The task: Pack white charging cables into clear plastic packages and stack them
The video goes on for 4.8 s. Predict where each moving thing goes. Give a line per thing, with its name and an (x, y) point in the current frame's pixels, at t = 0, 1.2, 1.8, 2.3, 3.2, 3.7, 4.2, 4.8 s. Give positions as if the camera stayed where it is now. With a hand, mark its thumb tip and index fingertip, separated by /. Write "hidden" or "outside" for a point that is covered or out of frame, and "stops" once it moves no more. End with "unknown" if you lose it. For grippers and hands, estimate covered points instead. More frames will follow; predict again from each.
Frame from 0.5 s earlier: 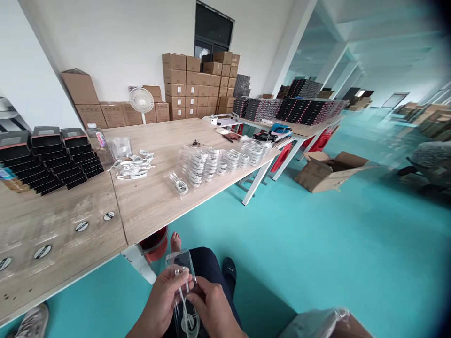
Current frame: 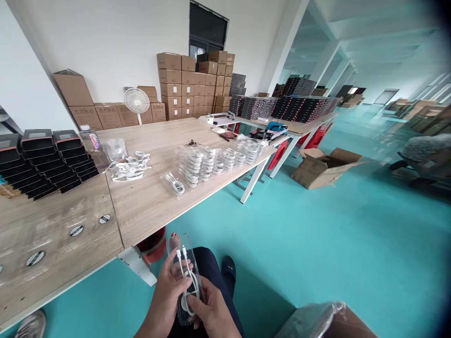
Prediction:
white coiled charging cable: (188, 284) (188, 319) (206, 334) (202, 328) (197, 313) (199, 317) (188, 290) (190, 282)
clear plastic package: (186, 279) (190, 307) (205, 320) (204, 319) (197, 301) (199, 302) (186, 281) (188, 276)
left hand: (191, 271)/(179, 249) (188, 304)/(189, 270) outside/(205, 292) outside/(213, 292) (203, 303)/(209, 277) (202, 309)/(208, 282) (188, 269)/(187, 249) (189, 272)/(177, 240)
right hand: (186, 296)/(184, 281) (200, 302)/(193, 277) (213, 321)/(218, 327) (218, 319)/(229, 332) (210, 274)/(208, 277) (208, 271)/(211, 258) (197, 310)/(188, 287) (194, 292)/(192, 282)

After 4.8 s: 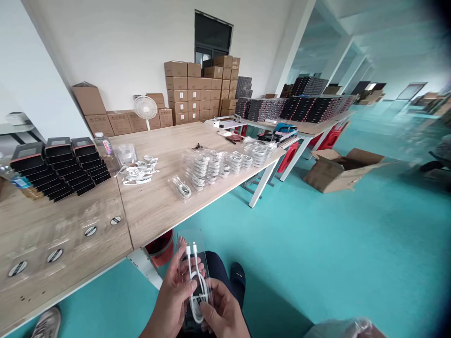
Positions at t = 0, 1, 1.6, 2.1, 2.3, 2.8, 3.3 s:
white coiled charging cable: (197, 286) hidden (186, 185) stops
clear plastic package: (195, 280) hidden (185, 186) stops
clear plastic package: hidden hidden hidden (130, 153) (130, 159) (150, 208) (158, 205)
right hand: (201, 296)/(199, 286) (178, 239)/(176, 233) unknown

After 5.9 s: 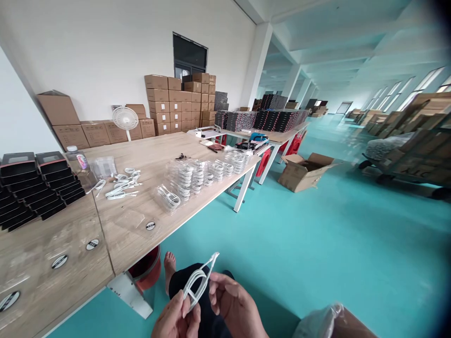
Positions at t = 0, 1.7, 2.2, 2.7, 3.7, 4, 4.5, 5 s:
clear plastic package: (140, 222) (140, 222) (134, 216) (159, 246) (184, 307) (185, 309) (180, 309) (175, 311)
white coiled charging cable: (198, 284) (205, 294) (211, 284) (215, 276) (228, 315) (208, 325) (201, 323) (193, 329)
right hand: (224, 278)/(211, 277) (207, 276)/(201, 266) unknown

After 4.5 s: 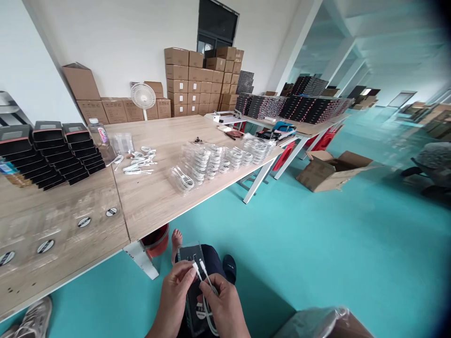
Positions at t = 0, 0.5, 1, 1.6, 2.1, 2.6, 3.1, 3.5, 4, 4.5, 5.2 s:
clear plastic package: (196, 289) (192, 290) (189, 284) (194, 288) (195, 287) (196, 289) (187, 286) (183, 280) (183, 284) (186, 299) (194, 302)
white coiled charging cable: (208, 300) (199, 303) (194, 289) (200, 299) (200, 300) (197, 300) (193, 294) (187, 283) (188, 290) (189, 311) (194, 316)
left hand: (195, 266)/(195, 263) (194, 267)/(192, 270) (191, 263)/(187, 271) unknown
right hand: (200, 278)/(203, 292) (194, 286)/(197, 301) (197, 291)/(194, 296) (203, 280)/(202, 289) (207, 278)/(205, 292) (206, 282)/(201, 292) (207, 308)/(204, 314) (197, 296)/(193, 307) (200, 306)/(200, 269) (191, 315)/(198, 314) (194, 301)/(192, 296)

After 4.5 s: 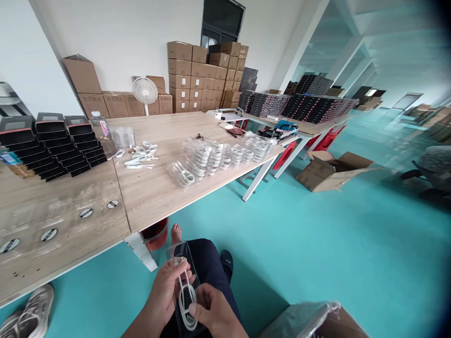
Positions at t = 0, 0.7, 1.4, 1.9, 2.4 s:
clear plastic package: (185, 286) (191, 289) (195, 289) (197, 293) (193, 277)
white coiled charging cable: (187, 299) (192, 303) (195, 301) (197, 306) (194, 283)
left hand: (189, 258)/(185, 263) (196, 266)/(192, 265) (196, 269)/(196, 266) (201, 277)/(200, 276) (195, 269)/(190, 250)
right hand: (189, 302)/(195, 302) (192, 289)/(191, 285) (201, 276)/(198, 270) (200, 264)/(203, 264) (195, 291)/(193, 280)

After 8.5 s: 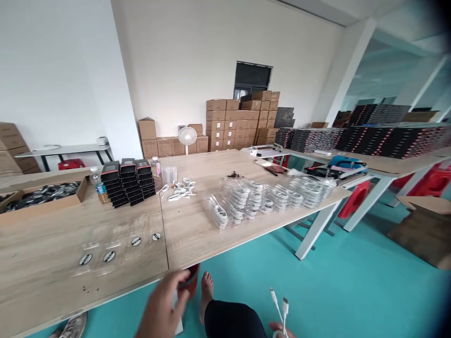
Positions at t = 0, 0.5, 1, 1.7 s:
clear plastic package: (156, 226) (176, 241) (236, 325) outside
white coiled charging cable: hidden hidden (264, 335) outside
left hand: (188, 290)/(189, 274) (180, 268)/(194, 264) outside/(225, 307) (227, 327)/(227, 333)

